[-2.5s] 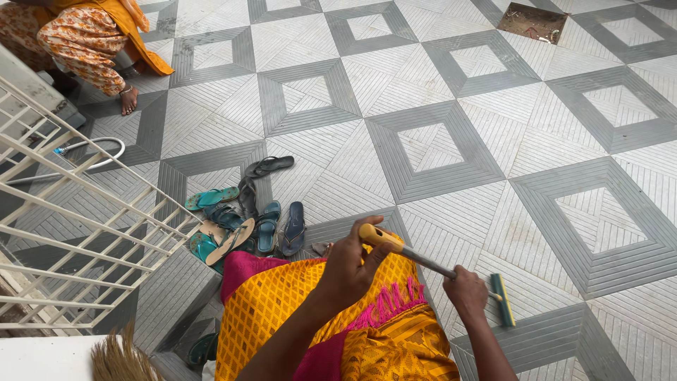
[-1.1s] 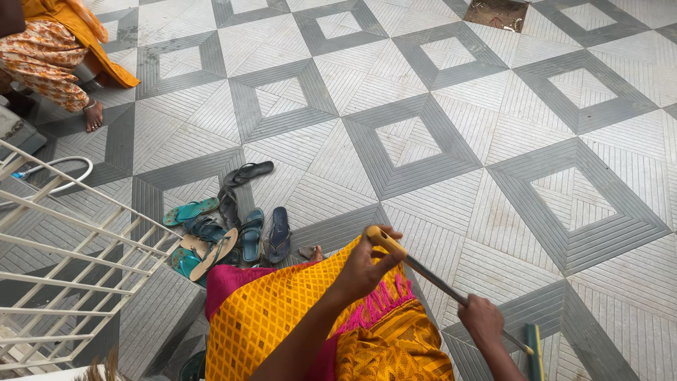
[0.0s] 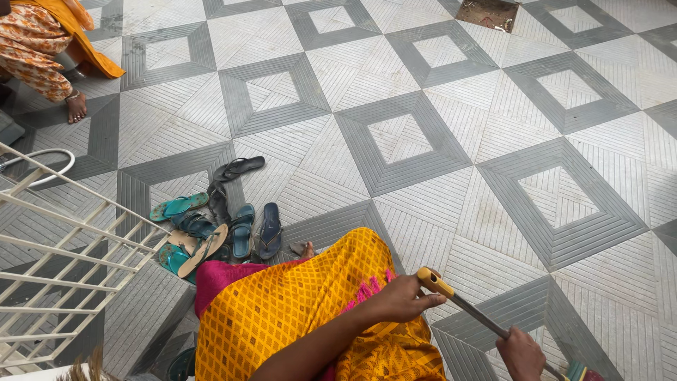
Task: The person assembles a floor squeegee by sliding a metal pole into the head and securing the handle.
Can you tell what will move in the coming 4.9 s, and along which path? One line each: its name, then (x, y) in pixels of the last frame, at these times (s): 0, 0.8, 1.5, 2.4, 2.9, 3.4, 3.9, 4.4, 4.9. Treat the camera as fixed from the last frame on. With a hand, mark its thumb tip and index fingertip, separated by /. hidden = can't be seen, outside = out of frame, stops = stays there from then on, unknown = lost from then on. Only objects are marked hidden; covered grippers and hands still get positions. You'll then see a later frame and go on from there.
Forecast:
floor squeegee with yellow grip, metal pole and green head: (487, 322) (368, 253) (518, 345) (433, 263) (492, 319) (370, 273) (503, 286) (432, 267) (410, 266)
left hand: (445, 299)/(438, 277) (334, 237)/(313, 191) (464, 325)/(468, 315) (358, 230)/(353, 217) (420, 317)/(427, 298) (239, 329)/(249, 289) (424, 306)/(432, 286) (385, 297)/(385, 268) (380, 343)/(384, 332)
right hand: (499, 332)/(508, 334) (382, 256)/(388, 261) (527, 352)/(534, 347) (440, 271)/(445, 274) (491, 325)/(501, 322) (376, 278)/(383, 275) (476, 286)/(485, 275) (417, 256)/(417, 261) (384, 270)/(389, 274)

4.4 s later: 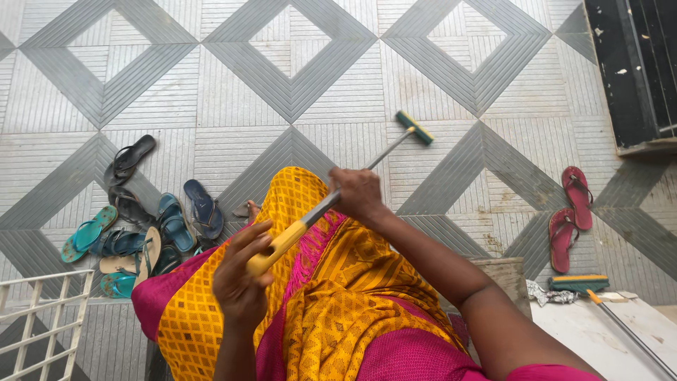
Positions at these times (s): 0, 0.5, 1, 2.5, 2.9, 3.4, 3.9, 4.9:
floor squeegee with yellow grip, metal pole and green head: (338, 195) (313, 206) (339, 191) (318, 164) (315, 193) (278, 177) (310, 198) (346, 206)
left hand: (276, 272)/(270, 237) (284, 324)/(284, 311) (356, 310)/(341, 291) (365, 201)/(348, 163) (385, 226)/(369, 189) (328, 191)/(318, 164) (344, 190)/(336, 177) (376, 203)/(361, 187)
right hand: (332, 180)/(334, 184) (302, 210)/(309, 212) (322, 210)/(321, 187) (356, 215)/(354, 202) (373, 255)/(394, 238) (312, 249)/(313, 242) (346, 283)/(368, 235) (429, 281)/(453, 246)

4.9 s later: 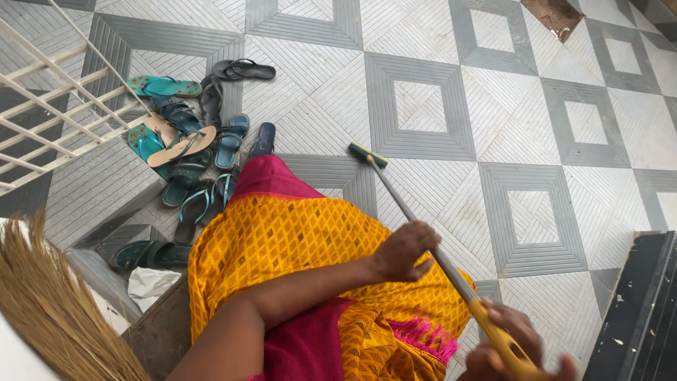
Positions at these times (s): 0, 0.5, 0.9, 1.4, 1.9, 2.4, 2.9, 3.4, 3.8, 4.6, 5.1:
floor squeegee with yellow grip, metal pole and green head: (428, 246) (400, 232) (378, 198) (387, 229) (338, 176) (393, 235) (365, 168) (400, 238) (385, 202) (410, 208) (436, 273)
left hand: (432, 262)/(438, 242) (406, 235)/(407, 231) (385, 216)/(384, 190) (395, 236)/(396, 222) (351, 200)/(345, 170) (413, 251)/(409, 242) (400, 242)/(398, 224) (417, 288)/(433, 250) (404, 233)/(401, 211) (430, 230)/(417, 226) (479, 320)/(458, 311)
right hand: (485, 353)/(528, 340) (479, 342)/(502, 336) (440, 289)/(470, 282) (491, 338)/(525, 334) (380, 262)/(389, 247) (453, 349)/(482, 338) (413, 234)/(408, 225) (432, 289)/(449, 286) (396, 257)/(408, 242) (411, 300)/(420, 268) outside

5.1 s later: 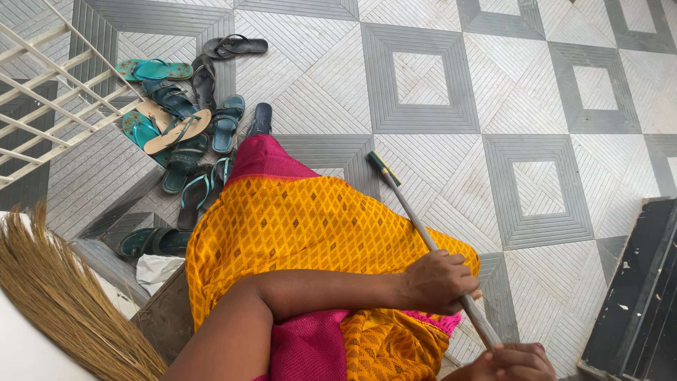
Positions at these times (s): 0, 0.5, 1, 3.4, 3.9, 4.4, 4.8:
floor squeegee with yellow grip, metal pole and green head: (436, 254) (451, 234) (477, 272) (523, 323) (559, 292) (546, 307) (533, 232)
left hand: (479, 300)/(458, 292) (454, 257)/(455, 247) (494, 308)/(479, 293) unknown
right hand: outside/(538, 363) (475, 364)/(482, 315) outside/(525, 378) outside (558, 368)/(568, 353) outside (512, 277)/(531, 274)

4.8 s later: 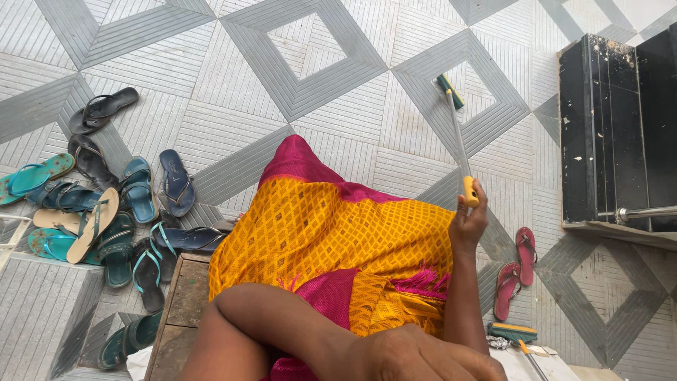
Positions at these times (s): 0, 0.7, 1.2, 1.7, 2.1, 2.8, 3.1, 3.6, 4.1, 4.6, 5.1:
floor squeegee with yellow grip, metal pole and green head: (460, 143) (435, 168) (409, 120) (404, 156) (367, 109) (387, 167) (341, 135) (390, 184) (308, 138) (367, 185) (309, 152)
right hand: (460, 195)/(476, 182) (475, 240)/(486, 223) (426, 184)/(433, 169) (454, 237)/(465, 215) (393, 173)/(396, 159) (449, 236)/(453, 214) (384, 204)/(388, 186) (537, 234)/(537, 224) (378, 211)/(383, 205) (497, 232)/(514, 224) (395, 225)/(404, 208)

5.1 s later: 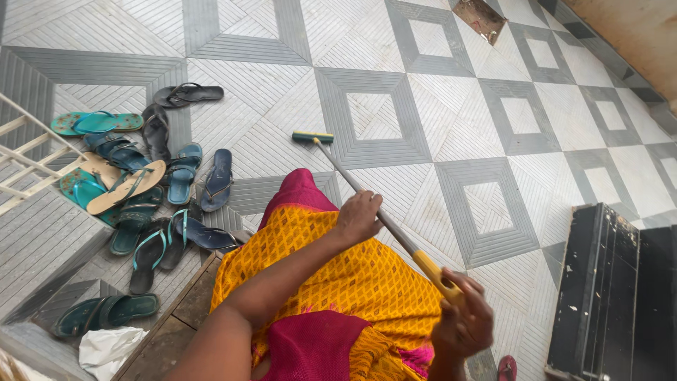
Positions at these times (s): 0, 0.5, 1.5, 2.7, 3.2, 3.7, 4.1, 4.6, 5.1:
floor squeegee with yellow grip, metal pole and green head: (372, 207) (402, 238) (425, 232) (458, 265) (452, 260) (384, 240) (413, 247) (445, 281) (359, 226)
left hand: (381, 221)/(377, 207) (415, 267)/(408, 252) (439, 279)/(444, 268) (476, 321)/(471, 307) (455, 298)/(446, 290) (377, 268)/(381, 261) (406, 239)/(403, 234) (431, 287)/(440, 282) (317, 260)/(323, 225)
right hand: (446, 303)/(461, 290) (442, 342)/(470, 332) (445, 307)/(458, 299) (483, 352)/(500, 341) (439, 312)/(452, 296) (361, 237)/(362, 230) (400, 241)/(399, 236) (425, 274)/(428, 269) (339, 222)/(343, 217)

